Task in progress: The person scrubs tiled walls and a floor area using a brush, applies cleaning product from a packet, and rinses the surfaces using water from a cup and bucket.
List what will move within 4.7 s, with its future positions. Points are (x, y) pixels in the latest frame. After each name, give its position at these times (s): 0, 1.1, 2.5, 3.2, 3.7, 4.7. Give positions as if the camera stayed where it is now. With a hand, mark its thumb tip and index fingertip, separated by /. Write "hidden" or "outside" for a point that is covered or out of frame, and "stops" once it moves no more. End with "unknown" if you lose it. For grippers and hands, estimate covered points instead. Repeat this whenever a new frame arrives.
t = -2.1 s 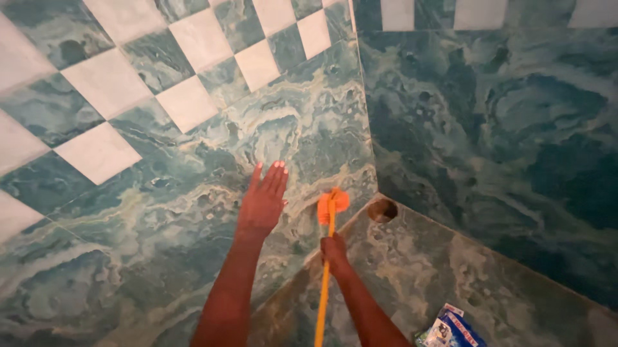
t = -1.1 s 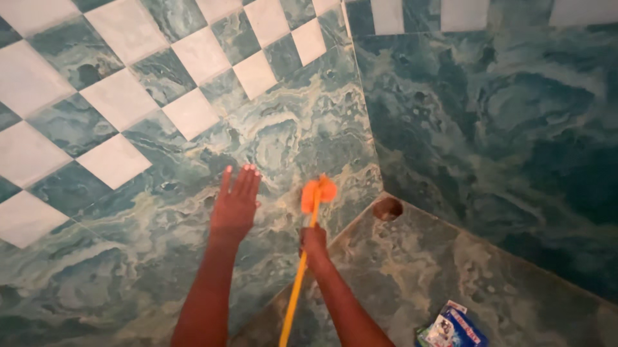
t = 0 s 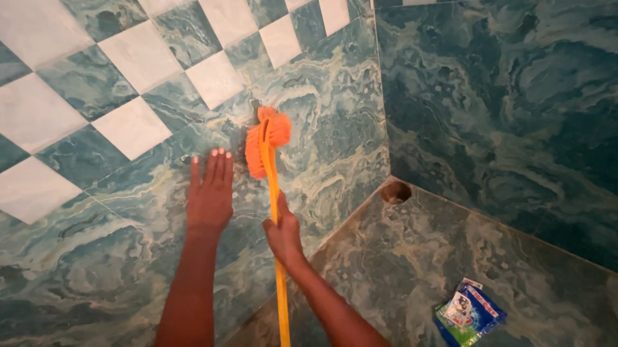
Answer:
orange long-handled scrub brush: (275, 202) (300, 237) (327, 238) (352, 244) (305, 284) (288, 283)
left hand: (223, 187)/(228, 155) (242, 195)/(248, 168) (282, 217)/(292, 194) (285, 222)/(292, 201) (275, 227)/(287, 204) (269, 228)/(276, 205)
right hand: (267, 221)/(281, 191) (291, 246)/(307, 225) (320, 239)/(327, 226) (340, 249)/(350, 235) (301, 287)/(312, 267) (281, 288)/(294, 267)

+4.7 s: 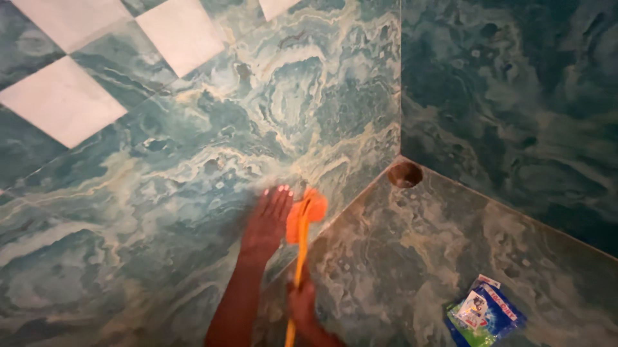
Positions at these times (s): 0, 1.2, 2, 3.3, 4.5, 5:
orange long-handled scrub brush: (298, 275) (344, 189) (311, 236) (345, 210) (357, 209) (335, 176)
left hand: (280, 219)/(288, 193) (241, 213)/(245, 181) (235, 221)/(238, 189) (214, 239)/(217, 207) (216, 236)/(218, 206) (212, 235)/(208, 204)
right hand: (291, 280)/(305, 257) (336, 196)/(352, 174) (309, 246)/(321, 216) (346, 212)/(330, 186) (349, 212)/(331, 189) (321, 183)/(318, 146)

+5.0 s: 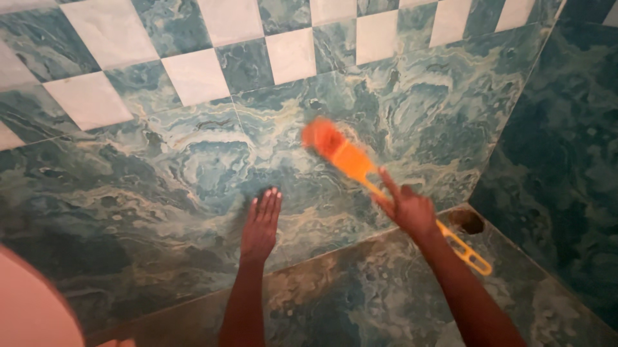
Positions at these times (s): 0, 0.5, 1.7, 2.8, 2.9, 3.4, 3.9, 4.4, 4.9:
orange long-handled scrub brush: (391, 198) (398, 223) (364, 207) (378, 245) (381, 247) (357, 230) (383, 256) (385, 255) (422, 246)
left hand: (271, 220)/(278, 193) (270, 225)/(278, 199) (257, 229)/(266, 200) (254, 229)/(256, 203) (255, 231)/(257, 204) (249, 234)/(251, 207) (258, 235)/(267, 210) (268, 236)/(281, 212) (272, 247)/(285, 225)
right hand: (376, 201)/(382, 168) (380, 225)/(378, 196) (350, 211)/(344, 179) (355, 246)/(347, 222) (357, 252)/(346, 226) (342, 231)/(337, 208) (363, 257)/(353, 240) (367, 254)/(359, 234) (401, 253)/(389, 230)

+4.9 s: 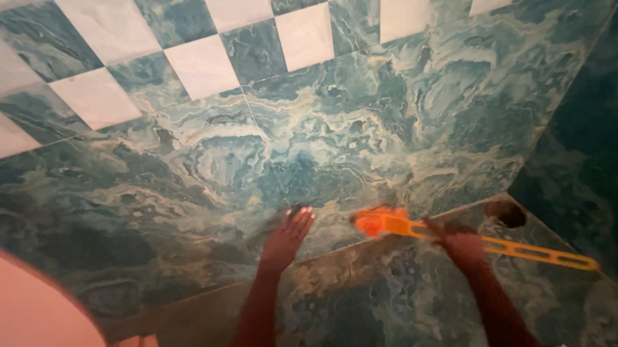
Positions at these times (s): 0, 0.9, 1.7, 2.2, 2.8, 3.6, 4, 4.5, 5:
orange long-handled scrub brush: (459, 239) (443, 244) (400, 251) (397, 240) (327, 282) (341, 297) (438, 282) (344, 306) (439, 280)
left hand: (297, 235)/(311, 213) (299, 225)/(317, 204) (306, 223)/(298, 195) (317, 224)/(313, 198) (322, 228)/(320, 200) (325, 233)/(327, 205) (333, 237)/(336, 210) (350, 238)/(355, 211) (350, 250)/(358, 223)
right hand: (434, 245)/(422, 220) (424, 245)/(434, 229) (383, 255)/(394, 238) (380, 243)/(395, 248) (325, 266)/(319, 289) (334, 277)/(335, 284) (418, 260)/(434, 253) (332, 303)/(343, 291) (426, 273)/(443, 261)

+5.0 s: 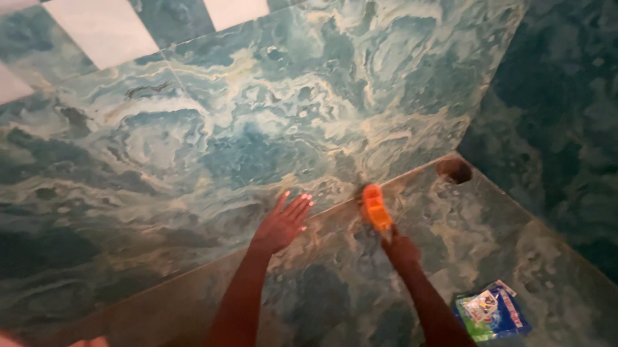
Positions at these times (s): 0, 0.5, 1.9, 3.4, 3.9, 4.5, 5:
orange long-handled scrub brush: (394, 246) (346, 282) (409, 244) (339, 272) (318, 284) (441, 249) (419, 242)
left hand: (306, 230)/(311, 202) (318, 236)/(323, 211) (319, 241)/(320, 215) (280, 237)/(280, 210) (294, 239)/(296, 215) (345, 256)/(349, 230) (330, 252)/(331, 225)
right hand: (382, 241)/(397, 227) (321, 273)/(331, 275) (400, 243)/(397, 221) (331, 268)/(330, 252) (310, 280)/(313, 274) (428, 241)/(438, 227) (406, 221)/(423, 207)

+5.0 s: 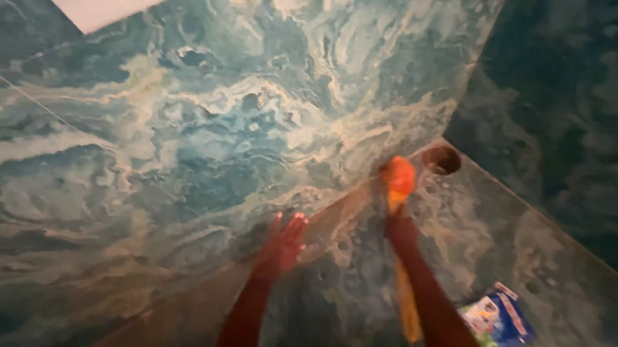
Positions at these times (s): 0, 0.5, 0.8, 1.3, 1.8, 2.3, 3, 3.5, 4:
orange long-handled scrub brush: (400, 234) (307, 280) (371, 245) (342, 265) (432, 247) (349, 285) (368, 273) (378, 289) (382, 282)
left hand: (306, 251)/(307, 222) (300, 234)/(298, 207) (293, 236)/(293, 210) (292, 234)/(290, 207) (310, 232)/(313, 201) (333, 223)/(339, 196) (314, 225)/(327, 204) (313, 229)/(323, 204) (320, 241)/(334, 215)
right hand: (386, 213)/(404, 198) (293, 277)/(302, 256) (358, 238)/(368, 243) (338, 272)/(336, 244) (424, 240)/(430, 222) (348, 290)/(343, 260) (367, 276)/(364, 249) (379, 291)/(373, 263) (377, 282)/(380, 260)

